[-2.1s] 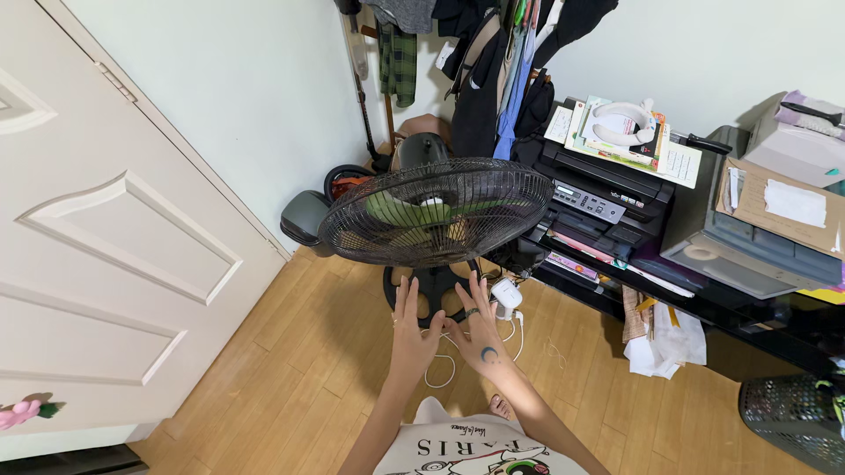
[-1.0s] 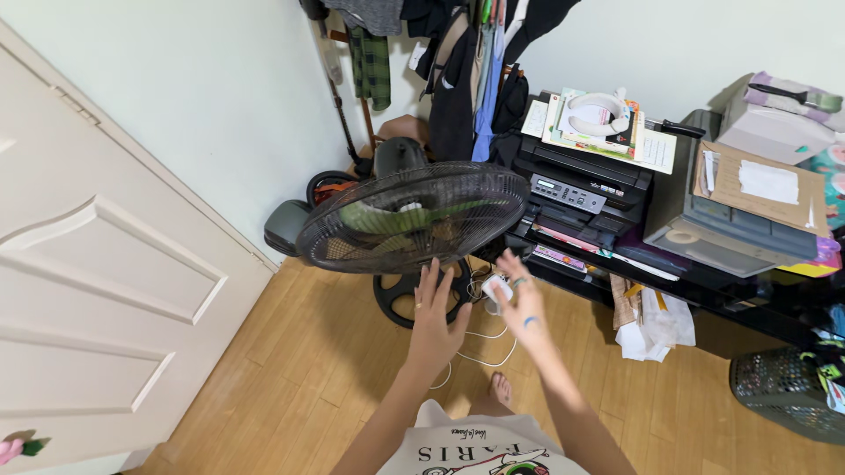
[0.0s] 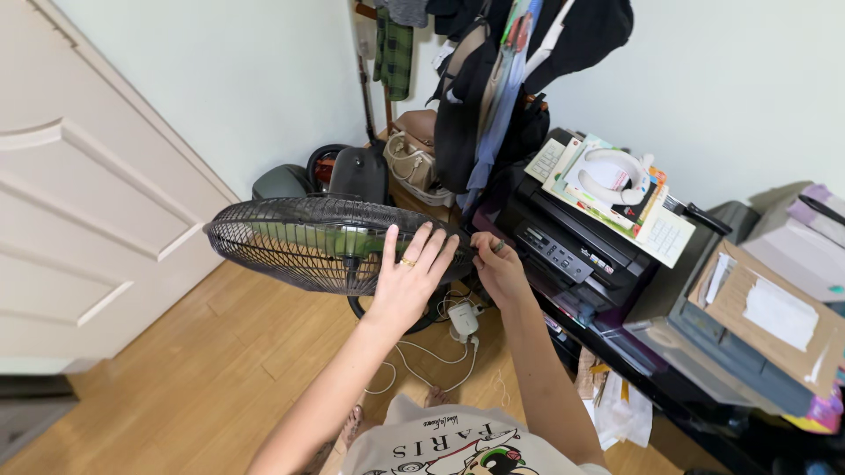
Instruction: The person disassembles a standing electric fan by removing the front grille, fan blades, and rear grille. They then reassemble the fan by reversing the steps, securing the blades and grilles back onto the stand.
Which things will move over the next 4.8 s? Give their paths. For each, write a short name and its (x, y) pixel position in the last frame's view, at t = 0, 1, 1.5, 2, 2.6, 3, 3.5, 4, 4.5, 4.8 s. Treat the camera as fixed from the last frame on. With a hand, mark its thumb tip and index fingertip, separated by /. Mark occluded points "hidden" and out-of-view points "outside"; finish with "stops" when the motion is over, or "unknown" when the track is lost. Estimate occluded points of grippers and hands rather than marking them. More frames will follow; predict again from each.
black wire front fan grille: (346, 255) (319, 271) (253, 276) (313, 260) (316, 259) (314, 257) (349, 262) (386, 264) (397, 266) (399, 262)
black standing fan with rear grille: (354, 206) (329, 212) (281, 210) (321, 212) (322, 209) (321, 207) (345, 213) (379, 210) (391, 212) (392, 207)
left hand: (423, 275)/(450, 237) (355, 282)/(348, 268) (231, 265)/(246, 259) (221, 245)/(230, 246) (225, 239)/(228, 239) (235, 222)/(228, 240) (246, 248)/(262, 236) (262, 242)/(278, 229) (247, 240)/(276, 229) (238, 238)/(276, 229)
right hand: (483, 241)/(481, 248) (451, 254)/(455, 245) (252, 235)/(244, 220) (275, 226)/(278, 228) (285, 220)/(290, 226) (286, 216)/(292, 224) (190, 263)/(184, 249) (247, 250)/(251, 240) (233, 239)/(236, 235) (226, 231)/(230, 228)

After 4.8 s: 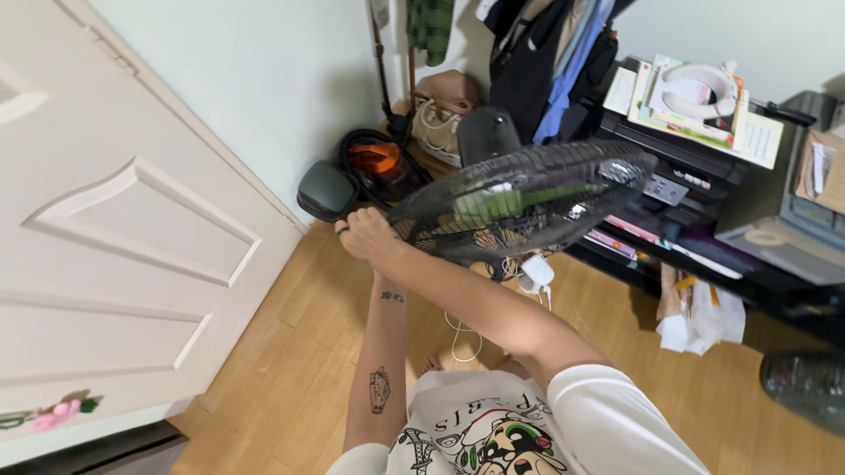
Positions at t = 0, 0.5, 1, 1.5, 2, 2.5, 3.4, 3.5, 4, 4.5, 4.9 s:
black wire front fan grille: (520, 219) (495, 224) (476, 246) (488, 246) (488, 248) (488, 238) (482, 223) (481, 225) (469, 242) (468, 240) (473, 237)
black standing fan with rear grille: (494, 166) (484, 165) (463, 183) (471, 178) (471, 181) (470, 176) (469, 165) (470, 168) (461, 177) stops
left hand: (357, 234)/(380, 218) (365, 228)/(398, 228) (368, 253)/(374, 242) (394, 238)/(419, 226) (400, 236)/(422, 225) (401, 232)/(418, 219) (359, 239)/(368, 235) (357, 240)/(369, 231) (417, 247)/(432, 222) (419, 251)/(442, 237) (414, 248)/(436, 230)
right hand: (344, 230)/(347, 226) (465, 321)/(458, 309) (505, 230)/(494, 233) (522, 226)/(509, 226) (535, 218)/(521, 215) (542, 210)/(527, 204) (580, 194)/(561, 186) (577, 189)/(556, 182) (567, 178)/(546, 180) (558, 184)/(537, 188) (560, 186)/(539, 184)

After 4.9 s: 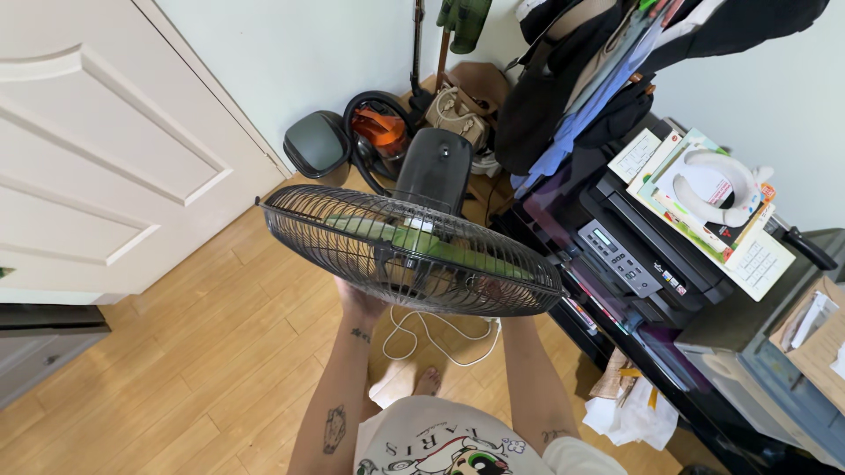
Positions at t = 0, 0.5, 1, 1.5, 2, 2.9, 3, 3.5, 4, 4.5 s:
black wire front fan grille: (407, 267) (389, 275) (370, 312) (373, 405) (400, 460) (468, 404) (470, 403) (476, 396) (478, 396) (469, 415)
black standing fan with rear grille: (426, 201) (425, 201) (441, 180) stops
left hand: (335, 258)/(371, 246) (278, 218)/(300, 202) (272, 233)/(306, 217) (290, 275)/(323, 267) (301, 296)/(333, 291) (398, 338)/(400, 332) (408, 341)/(410, 336) (438, 350)/(448, 336) (448, 359)/(458, 340) (456, 347)/(459, 329)
right hand: (520, 248)/(501, 237) (522, 267)/(505, 249) (530, 293)/(506, 268) (534, 367)/(493, 343) (515, 453)/(489, 430) outside/(486, 467) outside/(479, 467) (455, 451)/(471, 455) (461, 440)/(476, 446) (484, 414)/(497, 421)

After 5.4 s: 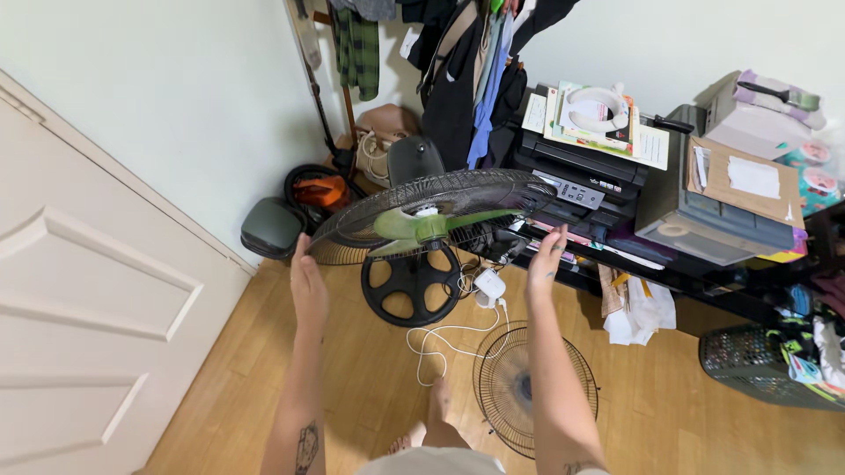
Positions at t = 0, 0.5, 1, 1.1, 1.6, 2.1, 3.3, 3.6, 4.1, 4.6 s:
black blade cap: (433, 243) (433, 243) (433, 243) (433, 243) (438, 238) (438, 239) (448, 235) (446, 238) (448, 238) (441, 239)
left hand: (304, 255)/(301, 235) (307, 233)/(314, 229) (312, 231)/(317, 228) (312, 231)/(315, 224) (408, 238)/(399, 232) (407, 227)/(408, 234) (421, 227)/(415, 230) (426, 230)/(419, 230) (425, 231)/(419, 230) (416, 228)/(414, 226)
right hand: (558, 232)/(563, 223) (555, 205)/(539, 211) (468, 249)/(445, 260) (455, 244)/(430, 253) (449, 234)/(429, 244) (450, 233)/(431, 247) (453, 228)/(444, 237) (456, 233)/(439, 235) (462, 232)/(441, 240) (450, 233)/(441, 244)

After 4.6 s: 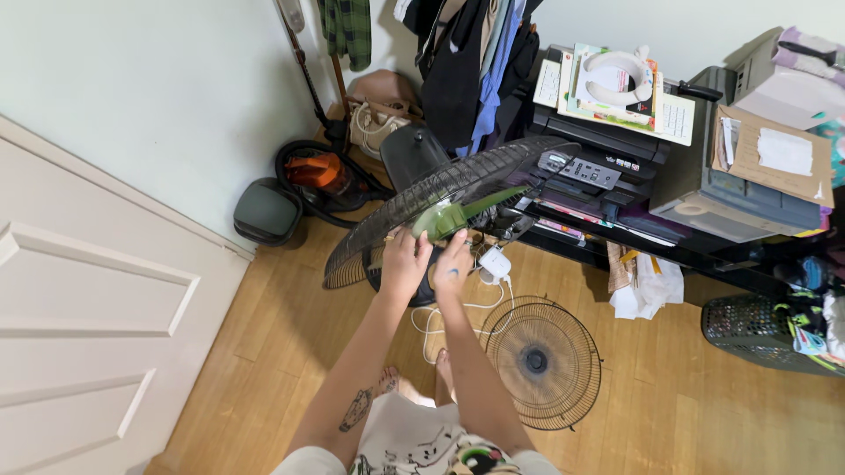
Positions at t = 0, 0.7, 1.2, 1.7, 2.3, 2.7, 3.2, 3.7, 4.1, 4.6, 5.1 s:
black blade cap: (452, 237) (457, 241) (456, 237) (456, 234) (452, 231) (454, 233) (454, 236) (458, 237) (459, 236) (483, 233) (485, 220)
left hand: (424, 236)/(421, 233) (419, 242)/(417, 234) (417, 238)/(415, 235) (418, 235)/(417, 237) (415, 232)/(411, 239) (417, 231)/(413, 235) (421, 231)/(418, 229) (424, 233)/(419, 235) (425, 233)/(422, 229) (449, 240)/(427, 221) (455, 239)/(433, 224)
right hand: (462, 232)/(451, 241) (475, 235)/(452, 259) (467, 238)/(458, 245) (456, 239)/(459, 239) (458, 231)/(456, 237) (455, 233)/(456, 238) (463, 234)/(455, 240) (463, 233)/(447, 242) (458, 235)/(455, 240) (496, 231)/(472, 236) (494, 220)/(470, 219)

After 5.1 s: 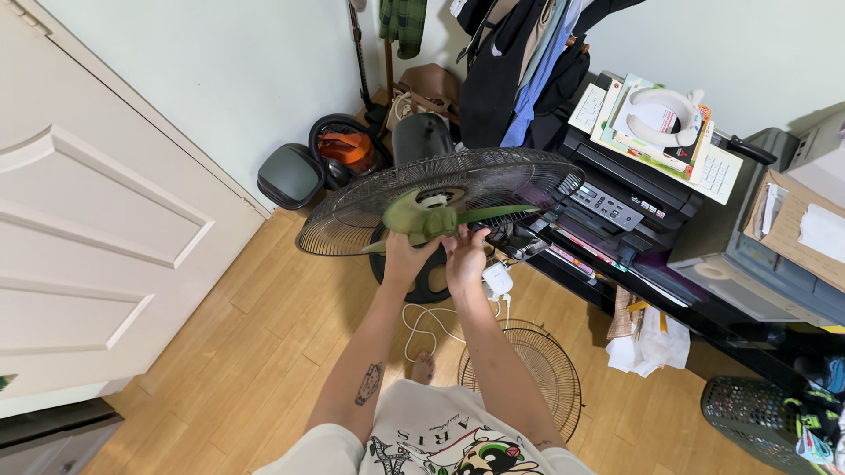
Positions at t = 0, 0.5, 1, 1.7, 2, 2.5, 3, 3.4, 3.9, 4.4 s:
green three-blade fan propeller: (438, 222) (450, 252) (494, 330) (521, 382) (521, 386) (525, 379) (523, 379) (534, 398) stops
black blade cap: (477, 227) (485, 257) (519, 353) (521, 418) (529, 412) (522, 403) (523, 396) (524, 418) (524, 418) hidden
left hand: (441, 238)/(422, 218) (446, 268)/(434, 245) (493, 343)/(479, 317) (521, 382)/(509, 371) (520, 384)/(510, 376) (522, 375)/(514, 372) (522, 375)/(521, 371) (510, 358)/(508, 344) (416, 337)/(418, 324) (352, 275)/(325, 256)
right hand: (488, 230)/(465, 223) (494, 257)/(472, 252) (527, 357)/(503, 341) (527, 419)/(524, 425) (526, 411)/(528, 417) (517, 402)/(526, 409) (515, 395)/(532, 400) (511, 369)/(522, 359) (482, 353)/(496, 330) (473, 215)/(449, 222)

